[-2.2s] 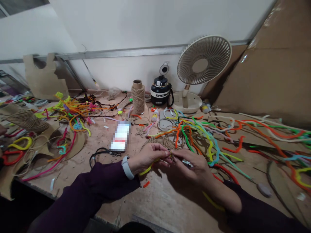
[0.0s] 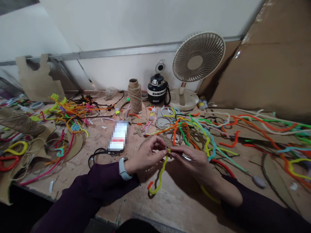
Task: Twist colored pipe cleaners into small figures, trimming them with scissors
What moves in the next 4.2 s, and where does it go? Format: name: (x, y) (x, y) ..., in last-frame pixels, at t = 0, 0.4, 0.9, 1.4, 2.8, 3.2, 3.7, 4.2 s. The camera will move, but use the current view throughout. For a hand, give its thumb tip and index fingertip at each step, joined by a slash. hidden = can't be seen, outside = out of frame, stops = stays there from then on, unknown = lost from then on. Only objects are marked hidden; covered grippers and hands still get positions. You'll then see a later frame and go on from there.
yellow pipe cleaner: (165, 162) (165, 162) (164, 157) (165, 153) (168, 153) (168, 154) (168, 158) (167, 167)
left hand: (169, 151)/(164, 147) (171, 149)/(165, 147) (172, 155)/(167, 147) (166, 144)/(165, 158) (167, 148)/(161, 159) (167, 152)/(163, 160) (169, 157)/(163, 163) (169, 166)/(161, 170)
right hand: (174, 154)/(169, 151) (174, 154)/(169, 152) (175, 152)/(172, 149) (174, 153)/(170, 151) (172, 157)/(168, 155) (173, 159)/(167, 157) (173, 159)/(170, 161) (174, 170)/(167, 172)

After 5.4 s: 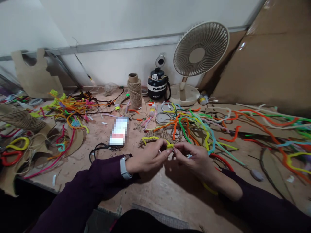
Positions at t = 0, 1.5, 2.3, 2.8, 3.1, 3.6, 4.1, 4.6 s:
yellow pipe cleaner: (167, 144) (163, 152) (166, 144) (166, 142) (164, 142) (166, 145) (166, 141) (168, 142)
left hand: (170, 149)/(168, 151) (167, 153)/(168, 165) (168, 150)/(166, 147) (168, 152)/(171, 147) (168, 153)/(171, 148) (168, 150)/(169, 149) (171, 151)/(168, 147) (174, 152)/(167, 146)
right hand: (174, 151)/(171, 151) (172, 159)/(166, 156) (174, 151)/(171, 153) stops

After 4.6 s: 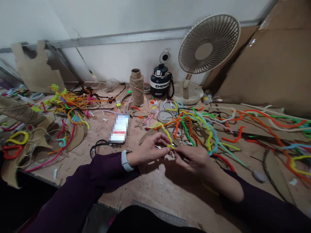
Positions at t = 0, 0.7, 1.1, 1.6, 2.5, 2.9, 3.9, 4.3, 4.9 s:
yellow pipe cleaner: (170, 140) (174, 141) (168, 139) (167, 141) (174, 143) (174, 148) (169, 150) (169, 149) (173, 146)
left hand: (176, 151)/(169, 144) (174, 144)/(170, 153) (174, 147)/(169, 155) (173, 149)/(169, 156) (174, 150)/(167, 155) (171, 153)/(166, 159) (175, 151)/(169, 156) (177, 150)/(168, 159) (175, 149)/(169, 160)
right hand: (175, 152)/(172, 154) (176, 152)/(174, 155) (175, 156)/(167, 150) (176, 158)/(167, 152) (177, 153)/(174, 156) (178, 158)/(174, 159) (175, 159)/(170, 157) (175, 159)/(172, 160) (175, 159)/(172, 162)

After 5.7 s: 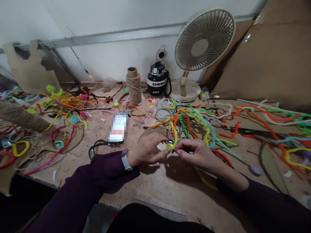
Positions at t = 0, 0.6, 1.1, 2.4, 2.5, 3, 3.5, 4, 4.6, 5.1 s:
yellow pipe cleaner: (174, 144) (172, 142) (172, 142) (170, 145) (172, 146) (172, 147) (171, 146) (173, 146) (175, 151) (172, 147)
left hand: (169, 152)/(169, 144) (170, 155)/(173, 152) (170, 152)/(174, 146) (168, 148)/(167, 151) (167, 150)/(168, 150) (163, 150)/(171, 145) (169, 150)/(165, 154) (168, 137)/(164, 152) (176, 146)/(170, 156) (171, 144)/(166, 152)
right hand: (176, 151)/(177, 156) (174, 152)/(171, 155) (174, 149)/(171, 151) (176, 151)/(172, 152) (176, 148)/(175, 154) (174, 148)/(181, 159) (175, 152)/(175, 158) (175, 150)/(175, 157) (177, 150)/(178, 157) (172, 151)/(171, 146)

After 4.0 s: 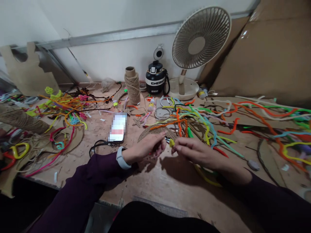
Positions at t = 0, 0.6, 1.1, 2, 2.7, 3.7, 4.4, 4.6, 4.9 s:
yellow pipe cleaner: (172, 143) (174, 148) (171, 145) (171, 146) (171, 149) (169, 146) (169, 146) (169, 145) (173, 151)
left hand: (167, 134)/(164, 149) (175, 143)/(170, 154) (170, 141)/(165, 150) (169, 145)/(168, 151) (171, 144)/(167, 153) unknown
right hand: (174, 147)/(175, 155) (177, 147)/(177, 154) (172, 148)/(170, 144) (172, 152)/(173, 146) (172, 150)/(173, 149) (173, 149)/(175, 154) (171, 149)/(170, 152) (172, 150)/(170, 152) (177, 154)/(174, 155)

